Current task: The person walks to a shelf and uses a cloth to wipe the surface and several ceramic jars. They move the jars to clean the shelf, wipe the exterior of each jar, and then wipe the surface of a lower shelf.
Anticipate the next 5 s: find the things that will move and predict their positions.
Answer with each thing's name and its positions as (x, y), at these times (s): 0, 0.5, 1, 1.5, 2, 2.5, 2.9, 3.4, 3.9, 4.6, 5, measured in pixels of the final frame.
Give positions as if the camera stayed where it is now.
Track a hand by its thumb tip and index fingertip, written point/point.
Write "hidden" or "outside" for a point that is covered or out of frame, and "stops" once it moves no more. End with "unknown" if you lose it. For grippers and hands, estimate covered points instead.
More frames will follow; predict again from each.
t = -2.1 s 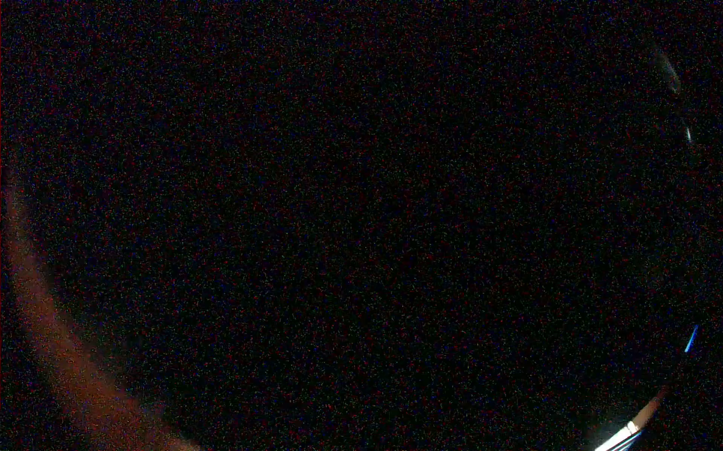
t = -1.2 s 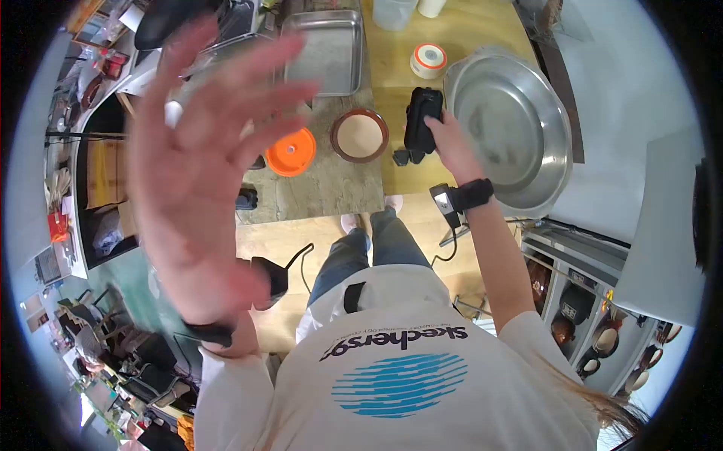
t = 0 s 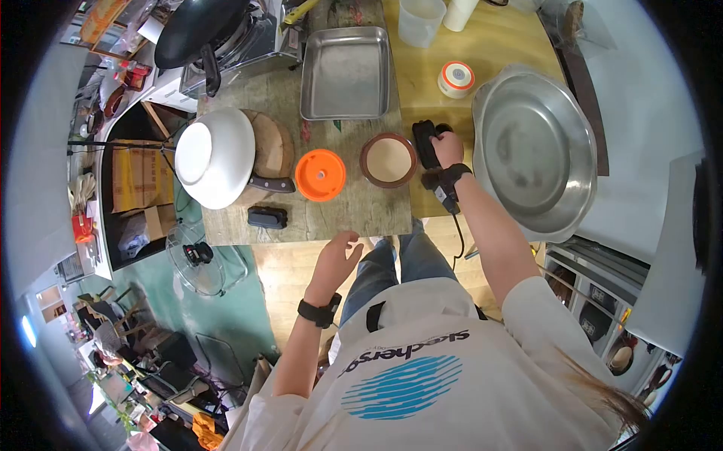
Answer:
left hand: (361, 247)/(356, 238) (367, 250)/(362, 240) (365, 249)/(361, 240) (370, 242)/(367, 234) (369, 248)/(366, 241) (386, 242)/(383, 234) (427, 242)/(424, 232) (439, 306)/(441, 296) (489, 352)/(491, 343) (551, 354)/(550, 350) (565, 352)/(565, 348)
right hand: (430, 138)/(437, 143) (436, 159)/(448, 150) (424, 186)/(436, 171) (423, 179)/(429, 159) (436, 158)/(425, 145) (433, 148)/(427, 136) (492, 270)/(497, 257) (414, 388)/(416, 385) (423, 412)/(422, 408) outside outside/(587, 449)

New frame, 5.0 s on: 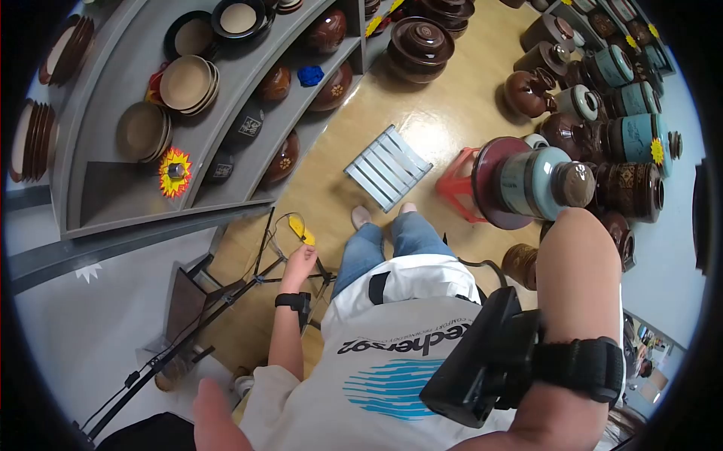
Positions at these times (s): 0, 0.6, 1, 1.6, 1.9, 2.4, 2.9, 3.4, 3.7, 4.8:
left hand: (315, 253)/(312, 250) (313, 286)/(315, 287) (276, 293)/(276, 289) (248, 268)/(250, 262) (155, 230)/(162, 215) (72, 279)/(69, 251) unknown
right hand: (364, 439)/(338, 409) (470, 187)/(464, 172) (442, 276)/(451, 271) (636, 139)/(633, 115) unknown

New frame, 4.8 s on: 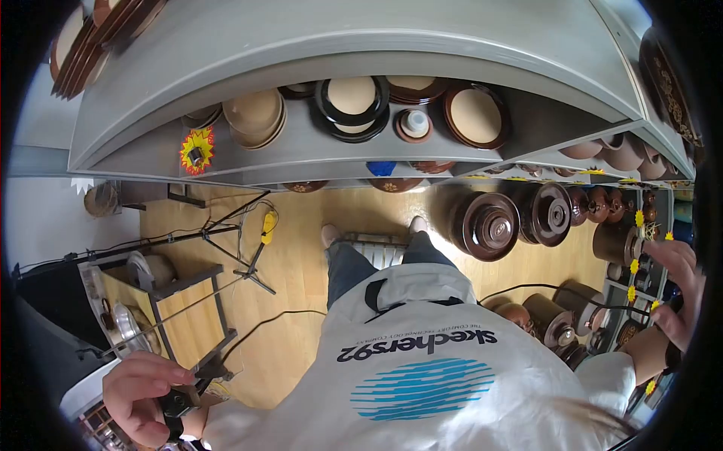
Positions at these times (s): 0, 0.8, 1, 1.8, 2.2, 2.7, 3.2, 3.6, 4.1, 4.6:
blue cloth: (381, 168) (381, 168) (381, 168) (381, 168) (384, 165) (378, 161) (380, 165) (379, 147) (387, 121) (386, 136)
left hand: (155, 426)/(148, 376) (206, 333)/(232, 287) (297, 293)/(326, 258) (393, 230)/(398, 227) (380, 198)/(379, 193) (368, 184)/(365, 179) (342, 192)/(339, 182) (370, 177)/(369, 166) (382, 141)/(378, 128) (383, 151)/(386, 146)
right hand: (650, 323)/(660, 248) (607, 302)/(612, 252) (543, 268)/(536, 232) (445, 222)/(438, 211) (381, 192)/(375, 182) (377, 176)/(371, 172) (380, 182)/(375, 173) (381, 159)/(375, 149) (380, 133)/(379, 124) (382, 148)/(380, 136)

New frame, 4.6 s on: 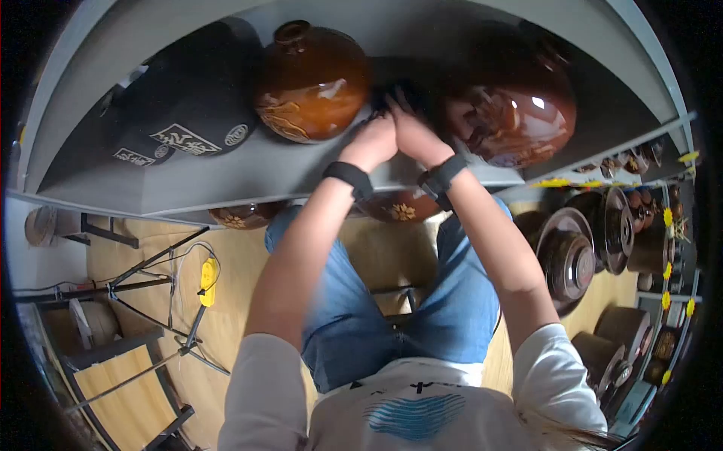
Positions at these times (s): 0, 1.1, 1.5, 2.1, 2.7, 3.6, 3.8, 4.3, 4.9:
right hand: (392, 122)/(386, 95) (504, 353)/(498, 348) (496, 354)/(492, 348) (456, 416)/(451, 410) (473, 430)/(471, 435) (520, 311)/(521, 302) (527, 302)/(523, 285) (368, 160)/(385, 102) (307, 125)/(363, 66)

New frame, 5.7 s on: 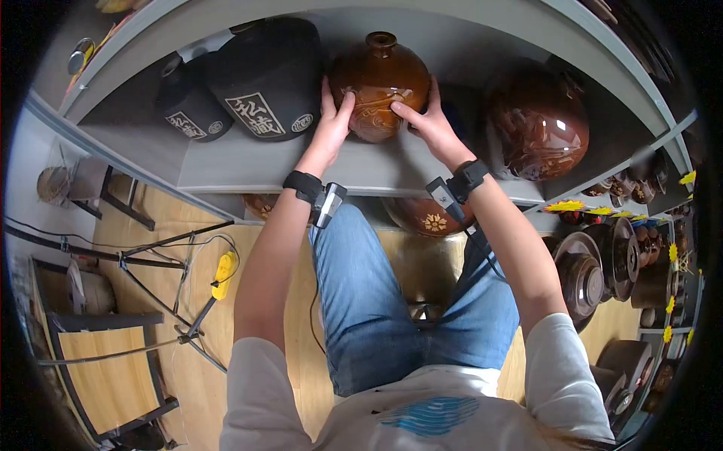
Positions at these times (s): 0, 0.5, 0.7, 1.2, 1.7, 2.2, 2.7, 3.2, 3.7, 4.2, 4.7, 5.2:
blue cloth: (451, 121) (451, 121) (451, 121) (451, 121) (451, 121) (446, 119) (460, 164) (462, 179) (596, 169) (580, 97) (557, 83) (584, 103)
left hand: (351, 90)/(329, 81) (362, 90)/(330, 75) (364, 87)/(337, 78) (365, 89)/(333, 74) (367, 89)/(334, 75) (361, 106)/(339, 94) (426, 192)/(417, 159) (451, 189)/(452, 151) (458, 201)/(460, 152) (549, 135)/(538, 76) (547, 138)/(531, 80) (548, 138)/(524, 76)
right hand: (394, 105)/(427, 77) (406, 98)/(425, 76) (409, 96)/(427, 75) unknown

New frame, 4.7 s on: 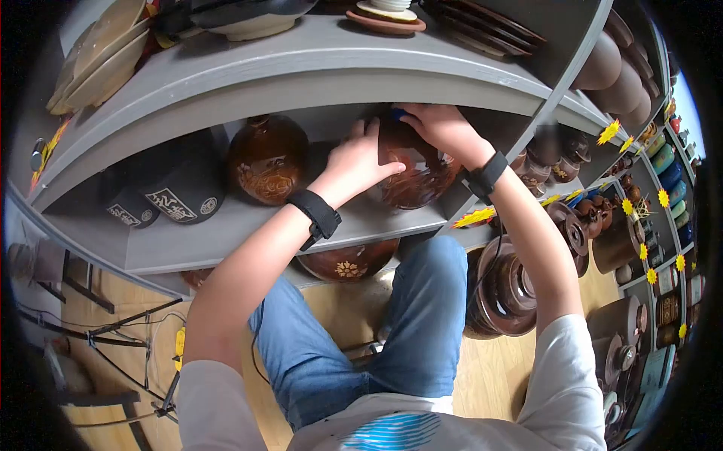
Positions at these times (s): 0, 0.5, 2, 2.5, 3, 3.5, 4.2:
blue cloth: (399, 114) (435, 120) (434, 150) (427, 182) (402, 214) (396, 221) (422, 178)
left hand: (400, 169)/(376, 120) (401, 167)/(371, 119) (415, 154)/(426, 134) (403, 198)/(418, 183) (387, 227)/(395, 217) (378, 235)/(387, 222) (408, 205)/(421, 184)
right hand: (405, 119)/(398, 102) (445, 148)/(432, 120) (438, 169)/(438, 139) (429, 213)/(428, 186) (406, 230)/(406, 216) (399, 222)/(400, 219) (427, 193)/(437, 172)

